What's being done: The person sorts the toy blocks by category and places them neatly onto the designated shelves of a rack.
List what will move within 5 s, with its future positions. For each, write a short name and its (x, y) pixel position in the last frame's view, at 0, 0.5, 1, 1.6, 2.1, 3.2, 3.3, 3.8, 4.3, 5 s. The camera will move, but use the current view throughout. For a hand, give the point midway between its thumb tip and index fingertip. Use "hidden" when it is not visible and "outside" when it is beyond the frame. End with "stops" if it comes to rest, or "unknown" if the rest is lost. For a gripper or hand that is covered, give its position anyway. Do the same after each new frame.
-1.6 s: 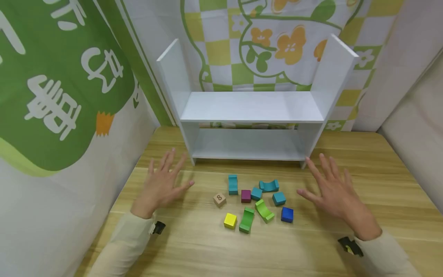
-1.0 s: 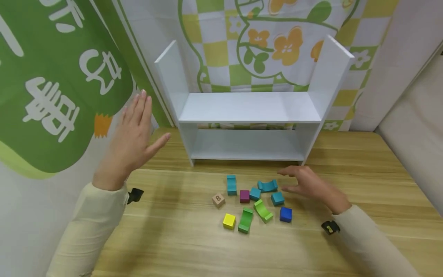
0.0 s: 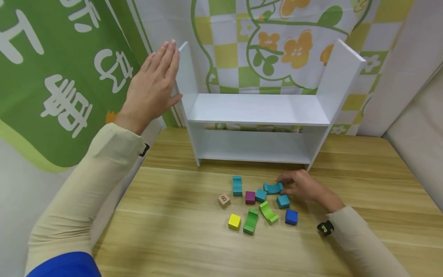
teal arch block: (273, 189) (270, 180) (261, 161) (239, 133) (218, 116) (207, 113) stops
right hand: (272, 187) (270, 177) (261, 160) (241, 132) (220, 116) (208, 112) (210, 111) (224, 114) (240, 152) (263, 203)

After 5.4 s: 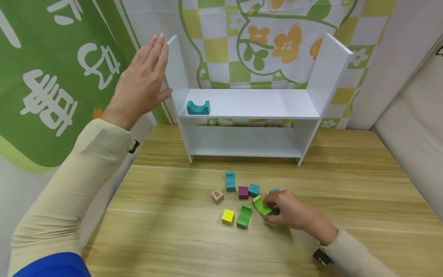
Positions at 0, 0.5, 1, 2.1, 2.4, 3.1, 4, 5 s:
lime green arch block: (262, 207) (261, 205) (260, 200) (239, 132) (234, 118) (229, 109) stops
right hand: (257, 211) (257, 207) (259, 198) (241, 131) (235, 116) (228, 107) (233, 107) (226, 173)

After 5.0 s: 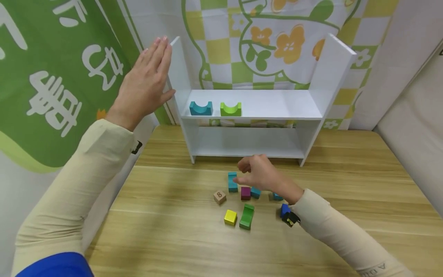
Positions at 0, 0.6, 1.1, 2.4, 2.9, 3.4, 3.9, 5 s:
teal arch block: (233, 182) (233, 181) (233, 180) (247, 158) (256, 130) (261, 108) stops
right hand: (229, 174) (226, 186) (227, 186) (248, 159) (258, 131) (262, 109) (261, 108) (262, 103)

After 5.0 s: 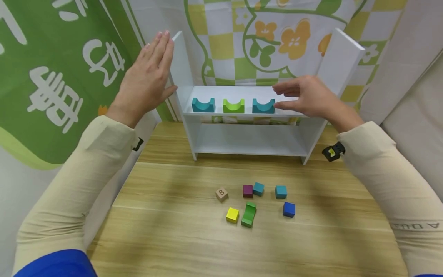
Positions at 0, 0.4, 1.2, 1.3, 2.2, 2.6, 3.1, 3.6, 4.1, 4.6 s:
green arch block: (249, 215) (249, 215) (249, 215) (249, 215) (248, 215) (249, 211) (261, 191) (284, 161) (299, 125) (301, 108)
right hand: (266, 100) (263, 117) (248, 188) (246, 194) (242, 208) (244, 204) (259, 187) (282, 159) (298, 126) (299, 109)

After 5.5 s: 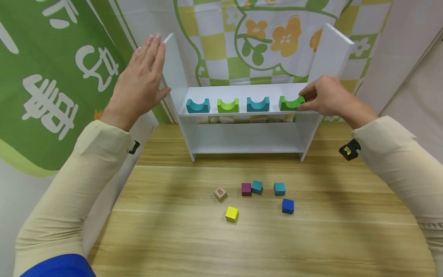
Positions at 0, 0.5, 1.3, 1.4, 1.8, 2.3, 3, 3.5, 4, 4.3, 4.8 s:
teal cube: (280, 189) (280, 189) (280, 189) (280, 189) (279, 189) (271, 183) (227, 163) (204, 147) stops
right hand: (290, 104) (289, 103) (278, 179) (277, 182) (274, 186) (263, 180) (221, 162) (198, 146) (196, 145) (196, 145) (201, 154)

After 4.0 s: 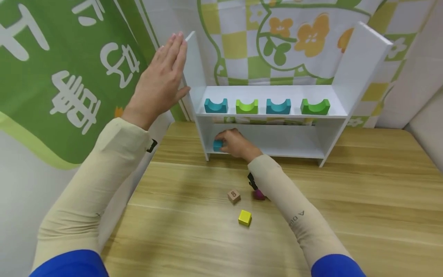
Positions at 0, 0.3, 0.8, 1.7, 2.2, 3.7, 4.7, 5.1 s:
wooden cube with number 8: (234, 196) (234, 196) (234, 196) (234, 195) (234, 187) (236, 147) stops
right hand: (211, 145) (211, 145) (217, 154) (226, 193) (227, 185) (228, 148) (246, 182) (252, 192)

